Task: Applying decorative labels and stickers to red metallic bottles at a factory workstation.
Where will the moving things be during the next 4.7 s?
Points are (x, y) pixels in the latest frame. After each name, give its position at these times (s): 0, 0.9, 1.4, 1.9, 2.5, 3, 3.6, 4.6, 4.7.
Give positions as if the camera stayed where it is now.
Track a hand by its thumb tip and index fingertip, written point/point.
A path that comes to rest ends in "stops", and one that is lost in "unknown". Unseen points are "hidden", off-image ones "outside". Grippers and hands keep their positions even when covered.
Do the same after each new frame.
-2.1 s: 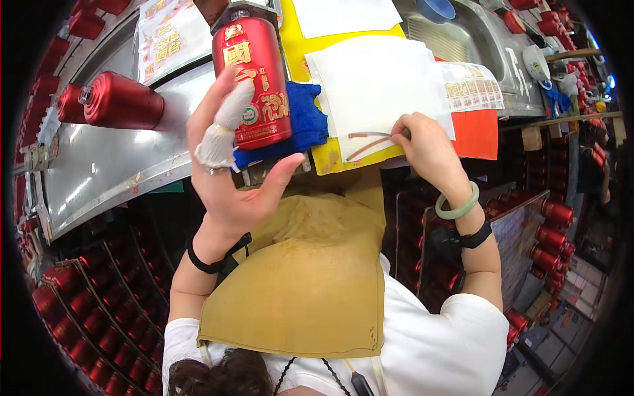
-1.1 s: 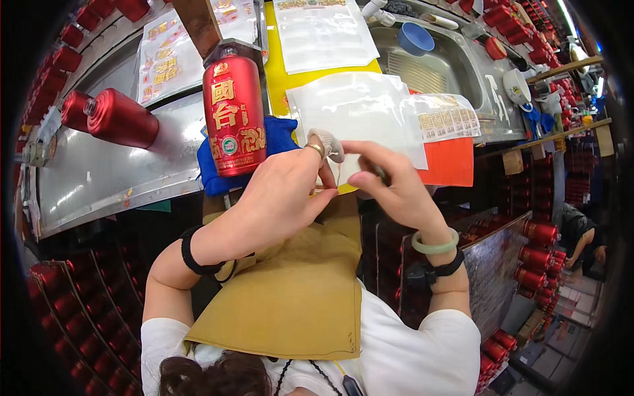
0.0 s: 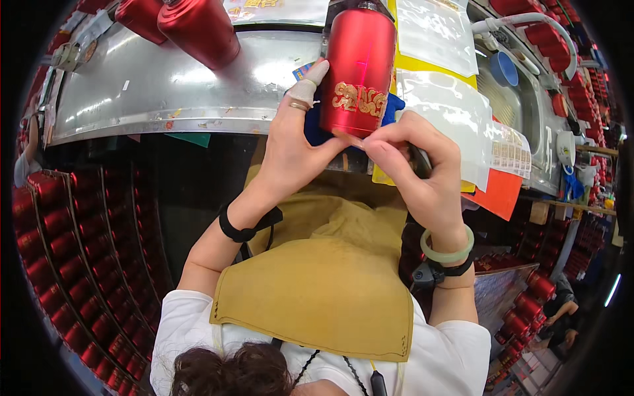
thin gold decal strip: (351, 140) (362, 134) (360, 133) (372, 134) (363, 137) stops
dark flat scraper: (419, 161) (418, 153) (419, 149) (435, 151) (430, 153) (437, 160) (428, 150) stops
left hand: (346, 134)/(325, 68) (341, 124)/(322, 74) (342, 136)/(350, 122) (340, 129)/(349, 122) (342, 125)/(346, 115) (333, 130)/(329, 110) (332, 127)/(326, 109) (337, 126)/(336, 116) (335, 128)/(331, 116)
right hand: (373, 149)/(373, 142) (382, 141)/(383, 141) (382, 139)/(387, 139) (398, 144)/(402, 145) (394, 144)/(397, 146) (399, 147)/(401, 148) (394, 141)/(397, 144) stops

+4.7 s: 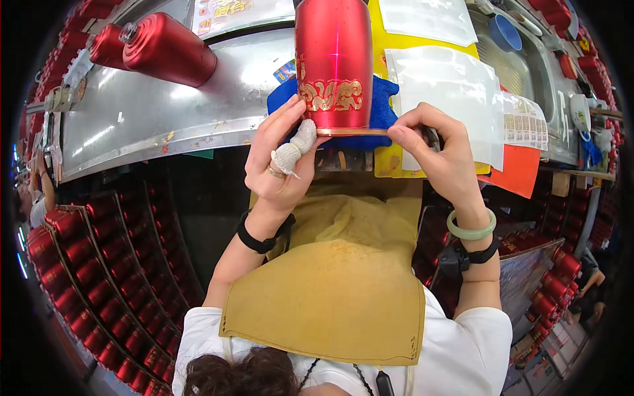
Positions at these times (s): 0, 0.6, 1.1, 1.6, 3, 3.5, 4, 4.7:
thin gold decal strip: (352, 132) (349, 131) (344, 132) (347, 132) (337, 133) (337, 133) (346, 132) (345, 134)
dark flat scraper: (431, 139) (419, 133) (413, 134) (414, 131) (398, 126) (397, 124) (404, 125) hidden
left hand: (324, 128)/(314, 117) (328, 130)/(315, 113) (326, 127)/(321, 119) (322, 127)/(323, 121) (320, 130)/(311, 111) (322, 129)/(319, 119) (330, 134)/(327, 117) (332, 124)/(335, 69)
right hand: (391, 134)/(398, 136) (379, 128)/(393, 135) (371, 130)/(389, 137) (376, 123)/(384, 122) (354, 126)/(367, 114) (353, 124)/(365, 113) (372, 108)/(368, 112) (514, 101)/(516, 97)

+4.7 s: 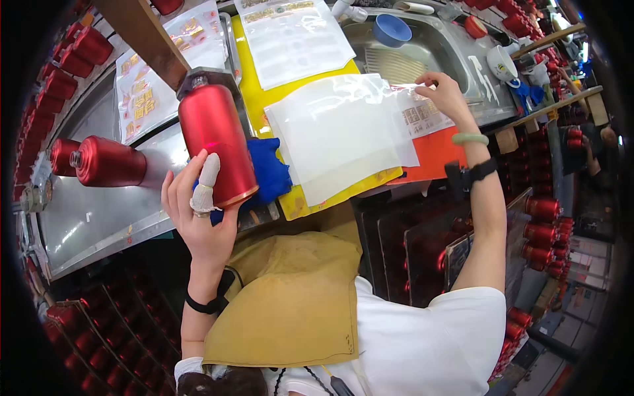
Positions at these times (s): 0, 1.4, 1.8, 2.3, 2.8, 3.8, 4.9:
thin gold decal strip: (239, 199) (234, 205) (237, 204) (234, 205) (235, 205) (227, 209) (235, 205)
dark flat scraper: hidden (220, 91) (250, 101) (248, 102) (250, 105) (246, 187) (250, 101)
gold square character decal: (416, 89) (208, 130) (220, 127) stops
left hand: (233, 192)/(208, 156) (222, 154)/(191, 118) (226, 148)/(194, 117) (217, 145)/(194, 117) (206, 143)/(193, 118) (207, 146)/(192, 119) (217, 153)/(195, 125)
right hand: (414, 90)/(416, 84) (206, 100)/(208, 84) (207, 121)/(231, 93) (204, 121)/(229, 95) (204, 124)/(232, 98) (241, 171)/(238, 155) (209, 117)/(231, 97)

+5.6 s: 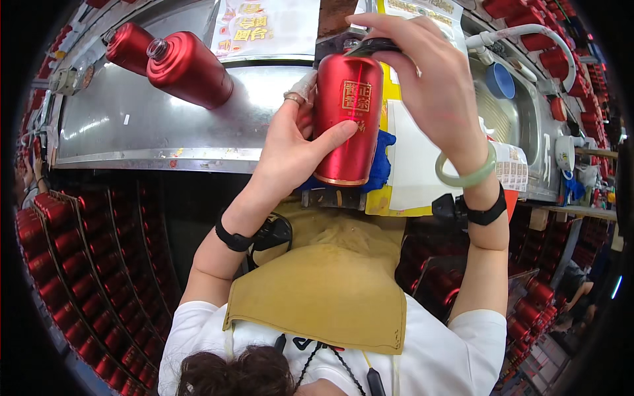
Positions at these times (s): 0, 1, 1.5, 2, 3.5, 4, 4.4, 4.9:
red metallic bottle with gold lettering: (348, 119) (342, 123) (288, 102) (448, 220) (537, 297) stops
plain red metallic bottle: (190, 70) (190, 70) (190, 70) (190, 70) (193, 48) (308, 133) (356, 118) (323, 115)
thin gold decal strip: (341, 182) (339, 187) (317, 173) hidden hidden hidden hidden hidden
left hand: (355, 125)/(325, 79) (273, 89)/(312, 88) (326, 104)/(318, 80) (422, 251)/(483, 167) (185, 48)/(168, 53) (289, 110)/(291, 86) (345, 84)/(345, 85) (334, 137)/(302, 74)
right hand: (387, 65)/(366, 40) (360, 154)/(343, 144) (338, 28)/(366, 13) (503, 293)/(503, 287) (557, 322)/(561, 318) (378, 146)/(390, 88) (367, 99)/(374, 72) (501, 119)/(503, 123)

